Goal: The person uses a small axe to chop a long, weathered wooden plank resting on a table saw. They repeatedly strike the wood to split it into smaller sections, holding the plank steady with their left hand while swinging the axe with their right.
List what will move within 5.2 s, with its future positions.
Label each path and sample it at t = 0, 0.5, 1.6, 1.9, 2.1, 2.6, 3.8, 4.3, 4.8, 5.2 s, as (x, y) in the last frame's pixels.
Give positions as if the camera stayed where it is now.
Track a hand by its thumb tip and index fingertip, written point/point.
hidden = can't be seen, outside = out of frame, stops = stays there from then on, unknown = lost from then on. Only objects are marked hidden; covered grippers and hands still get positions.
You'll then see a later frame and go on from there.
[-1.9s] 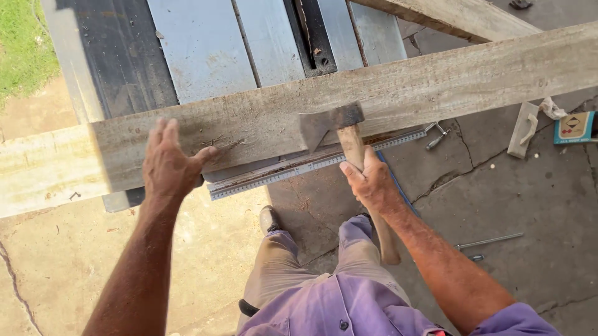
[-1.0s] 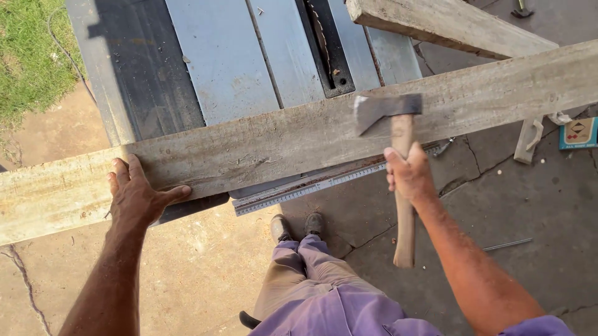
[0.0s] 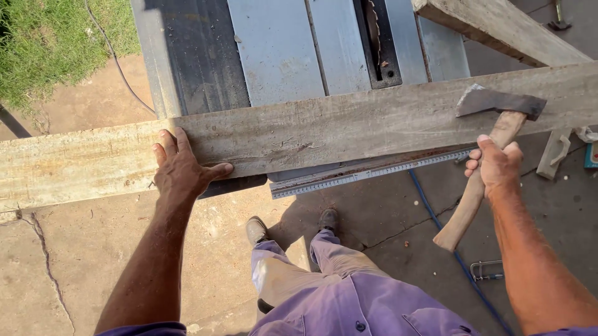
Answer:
small axe with wooden handle: (500, 140) (321, 147) (301, 148) (419, 143) (353, 164) (379, 158) (281, 191) (307, 178) (289, 184) (394, 186)
long weathered wooden plank: (308, 131) (300, 133) (280, 140) (278, 139) (282, 138) (281, 138) (289, 136) (284, 137) (287, 133) (277, 136)
left hand: (236, 168)/(179, 127) (188, 174)/(136, 131) (182, 176)/(127, 137) (184, 177)/(128, 136) (183, 176)/(128, 137) (183, 176)/(127, 137) (182, 175)/(128, 136) (178, 178)/(129, 135) (125, 182)/(71, 148) (124, 182)/(71, 148)
right hand: (477, 137)/(483, 144) (316, 156)/(326, 164) (299, 158)/(317, 149) (399, 147)/(406, 150) (340, 169)/(346, 168) (352, 162)/(359, 164) (279, 199)/(284, 203) (300, 181)/(304, 181) (285, 192)/(292, 197) (366, 181)/(371, 182)

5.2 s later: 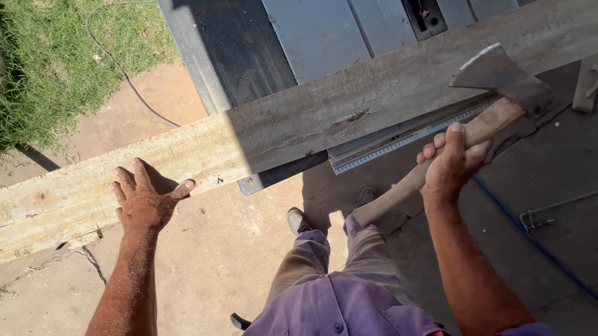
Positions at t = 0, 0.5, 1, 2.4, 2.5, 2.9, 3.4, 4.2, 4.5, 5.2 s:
small axe with wooden handle: (478, 129) (443, 133) (464, 131) (428, 127) (449, 125) (421, 133) (424, 136) (426, 151) (320, 176) (389, 153)
right hand: (446, 131)/(448, 133) (412, 141)/(414, 144) (433, 134)/(437, 134) (408, 138)/(411, 138) (415, 136)/(422, 135) (402, 145)/(410, 150) (402, 145)/(404, 144) (405, 155)/(410, 158) (319, 188)/(327, 188) (379, 163)/(390, 168)

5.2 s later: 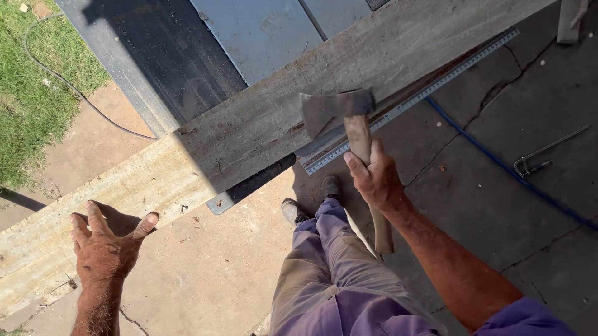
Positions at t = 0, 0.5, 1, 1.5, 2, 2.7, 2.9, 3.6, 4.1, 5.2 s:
small axe with wooden handle: (358, 143) (314, 156) (412, 126) (353, 170) (314, 172) (405, 140) (306, 176) (382, 140) (395, 139) (360, 156)
long weathered wooden plank: (294, 107) (292, 108) (289, 114) (281, 122) (279, 117) (291, 111) (290, 112) stops
left hand: (153, 219)/(86, 207) (156, 218)/(88, 206) (154, 232)/(99, 205) (125, 254)/(56, 216) stops
right hand: (349, 157)/(362, 158) (312, 171)/(321, 171) (392, 131)/(402, 129) (341, 174)/(346, 174) (306, 173)/(313, 175) (375, 145)/(376, 153) (299, 180)/(307, 188) (362, 148)/(370, 141) (371, 148)/(372, 155) (331, 171)/(336, 171)

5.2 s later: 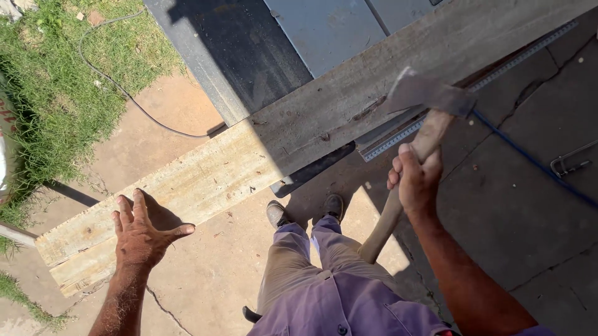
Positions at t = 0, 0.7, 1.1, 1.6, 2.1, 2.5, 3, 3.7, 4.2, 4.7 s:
small axe with wooden handle: (427, 137) (358, 155) (340, 172) (424, 142) (441, 131) (342, 163) (325, 153) (283, 154) (343, 123) (419, 83)
long weathered wooden plank: (346, 105) (353, 100) (349, 101) (342, 108) (343, 109) (347, 105) (345, 105) (343, 107) (337, 109) (334, 113)
right hand: (397, 151)/(400, 153) (349, 169)/(353, 169) (336, 181)/(341, 186) (405, 150)/(410, 153) (416, 142)/(420, 143) (336, 171)/(344, 175) (325, 160)/(332, 162) (282, 163)/(289, 161) (326, 131)/(335, 135) (403, 89)/(415, 82)

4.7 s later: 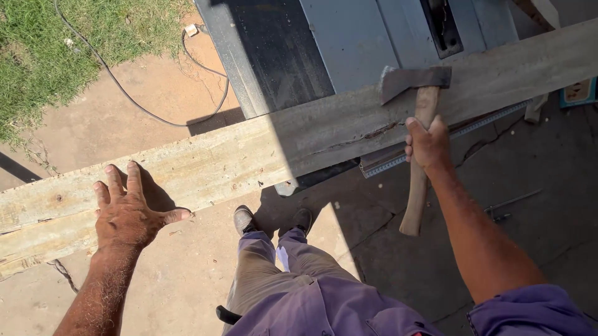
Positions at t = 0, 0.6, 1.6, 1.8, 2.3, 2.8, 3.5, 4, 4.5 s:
small axe with wooden handle: (422, 117) (271, 173) (340, 174) (394, 164) (315, 199) (307, 180) (252, 201) (186, 255) (161, 266)
long weathered wooden plank: (346, 126) (354, 122) (354, 121) (356, 123) (337, 129) (320, 135) (274, 145) (261, 147) (254, 150)
left hand: (190, 213)/(128, 160) (187, 211)/(127, 159) (194, 211)/(130, 161) (193, 212)/(131, 160) (189, 212)/(132, 162) (113, 224)/(66, 201) (50, 235)/(49, 244) (63, 226)/(63, 232) (62, 223)/(67, 228)
right hand: (410, 119)/(418, 116) (276, 190)/(290, 185) (331, 180)/(337, 194) (379, 167)/(383, 173) (303, 202)/(309, 208) (289, 183)/(297, 190) (240, 213)/(252, 213) (177, 270)/(189, 282) (148, 277)/(160, 288)

